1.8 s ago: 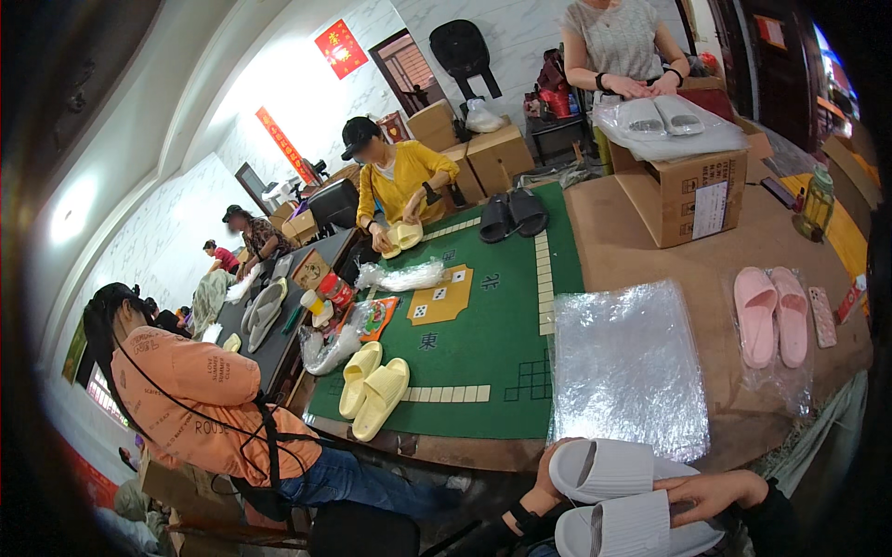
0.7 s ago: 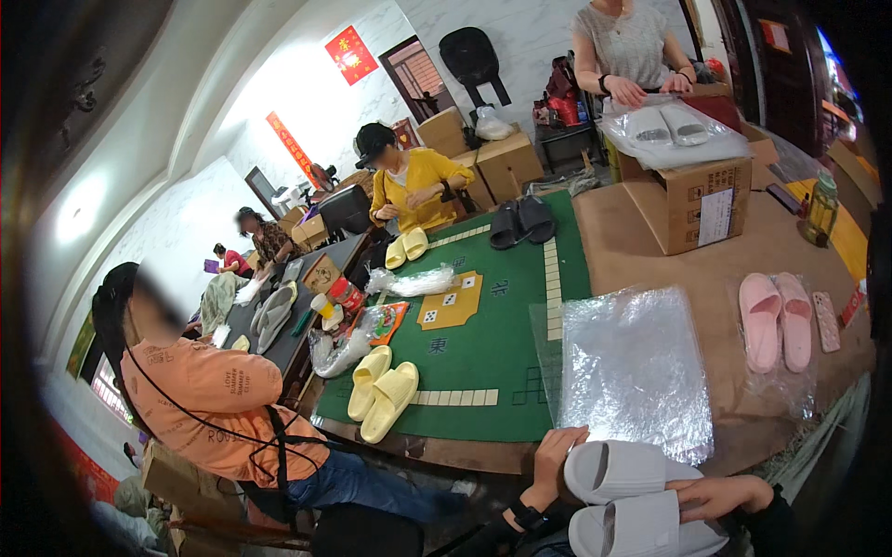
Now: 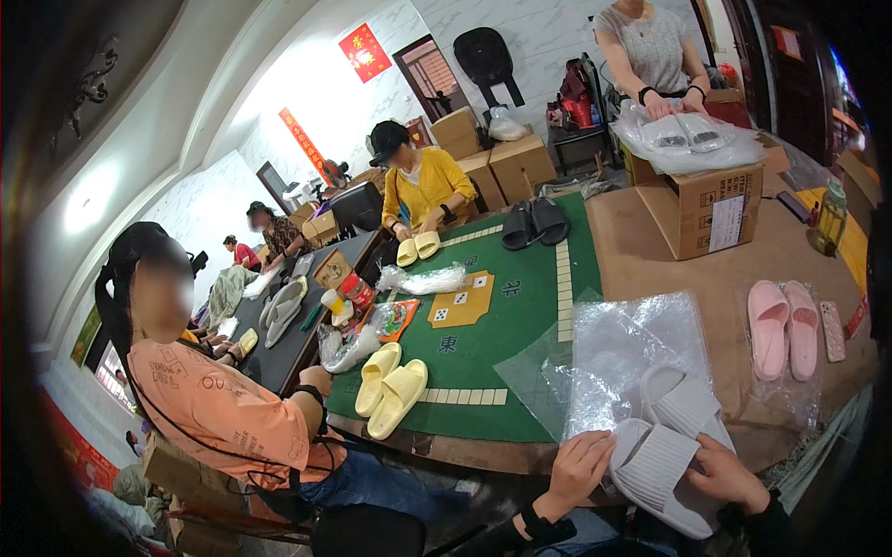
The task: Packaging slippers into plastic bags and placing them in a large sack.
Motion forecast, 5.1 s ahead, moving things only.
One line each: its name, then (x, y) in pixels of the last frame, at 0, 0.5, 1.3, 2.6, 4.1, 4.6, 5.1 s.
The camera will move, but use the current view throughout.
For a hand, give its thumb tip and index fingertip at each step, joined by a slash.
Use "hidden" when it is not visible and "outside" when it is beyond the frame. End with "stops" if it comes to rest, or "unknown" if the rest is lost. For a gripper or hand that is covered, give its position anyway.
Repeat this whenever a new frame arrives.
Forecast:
pair of light gray slippers: (672, 450) (661, 428) (669, 399) (659, 410) (665, 394) (665, 386) (665, 386)
clear plastic bag: (585, 376) (601, 361) (650, 352) (661, 392) stops
left hand: (609, 448)/(612, 437) (629, 461)/(638, 447) (622, 460)/(585, 421) (610, 458)/(618, 456) (620, 468)/(627, 455) stops
right hand: (688, 477)/(683, 458) (659, 479)/(664, 455) (668, 449)/(684, 417) (629, 507)/(636, 456) (682, 476)/(681, 435) (652, 488)/(656, 476) (648, 482)/(645, 464)

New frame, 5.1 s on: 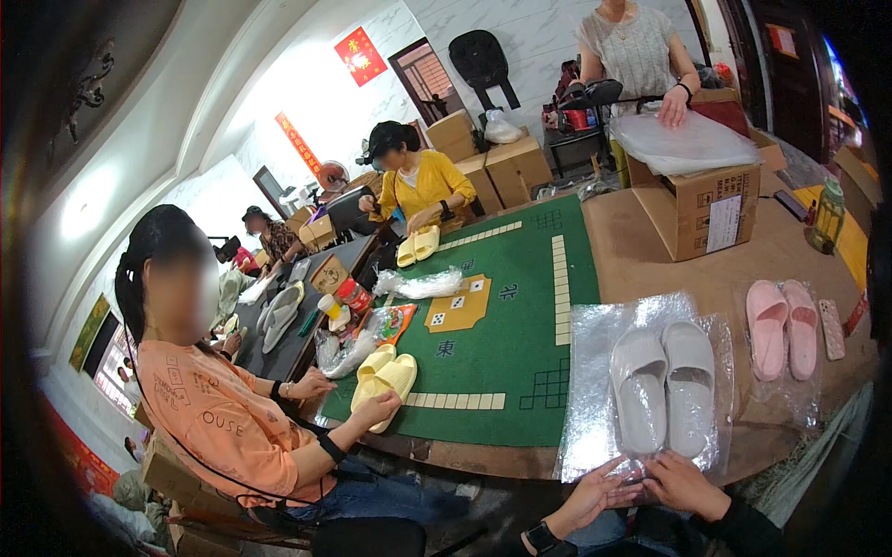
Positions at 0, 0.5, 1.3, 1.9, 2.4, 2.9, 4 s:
pair of light gray slippers: (663, 389) (663, 389) (673, 396) (673, 387) (778, 296) (773, 290) (773, 290)
clear plastic bag: (666, 394) (667, 394) (675, 405) (673, 403) (775, 320) (774, 308) (774, 308)
left hand: (621, 476)/(626, 460) (626, 472)/(633, 455) (624, 484)/(636, 463) (610, 488)/(615, 465) (611, 483)/(619, 462) (604, 478)/(612, 459) (588, 464)/(591, 445)
right hand: (648, 485)/(646, 467) (659, 498)/(657, 478) (657, 470)/(665, 422) (714, 424)/(708, 393) (779, 353)/(781, 334) (771, 376)/(774, 358) (681, 466)/(699, 434)

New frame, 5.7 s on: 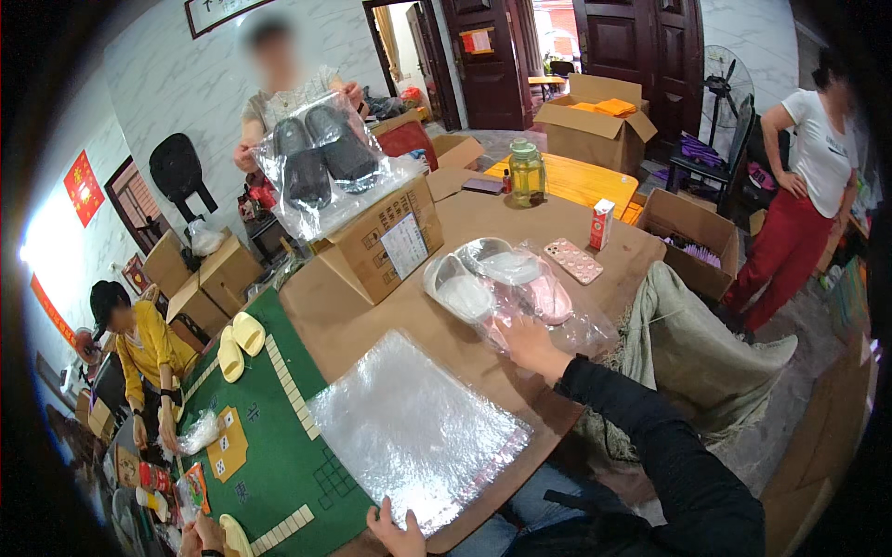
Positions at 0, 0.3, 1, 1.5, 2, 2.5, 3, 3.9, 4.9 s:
pair of light gray slippers: (478, 277) (478, 277) (449, 321) (533, 246) (724, 285) (694, 342) (676, 384) hidden hidden
clear plastic bag: (488, 290) (483, 292) (463, 321) (555, 235) (746, 273) (712, 336) (679, 388) hidden hidden
bagged pair of pink slippers: (531, 302) (527, 305) (504, 333) (582, 306) (745, 345) (710, 389) (688, 420) hidden hidden
pair of yellow slippers: (233, 536) (233, 536) (233, 536) (233, 536) (233, 536) (233, 536) (233, 536) (233, 536) (251, 486)
large green woven sack: (697, 362) (697, 362) (697, 362) (697, 362) (667, 414) (666, 386) (670, 369) stops
left hand: (407, 514)/(385, 500) (443, 514)/(426, 495) (477, 507)/(469, 489) (552, 501)/(557, 474) (653, 448)/(672, 427) (635, 452)/(634, 452) (658, 447)/(663, 443) (391, 474)/(380, 451) (271, 476)/(257, 473)
right hand: (512, 351)/(503, 325) (506, 345)/(503, 337) (496, 321)/(500, 313) (635, 221)/(624, 215) (814, 279)/(809, 288) (733, 317)/(739, 318) (698, 407)/(700, 403) (620, 438)/(619, 415) (465, 498)/(448, 483)

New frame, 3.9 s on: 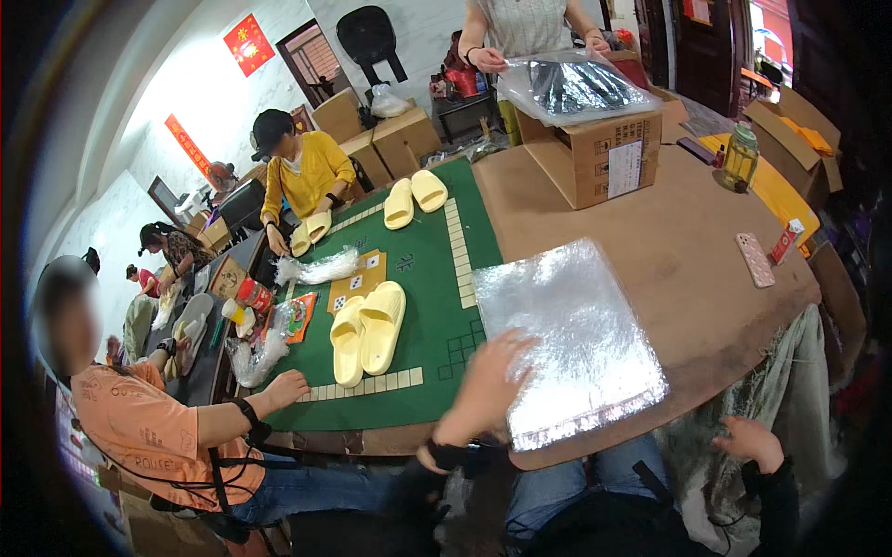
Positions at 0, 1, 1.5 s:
pair of yellow slippers: (367, 331) (355, 337) (386, 360)
left hand: (531, 372)/(535, 345) (377, 335)/(363, 327) (399, 359)/(382, 352)
right hand: (714, 441)/(722, 420) (564, 429)/(557, 408) (571, 434)/(567, 410)

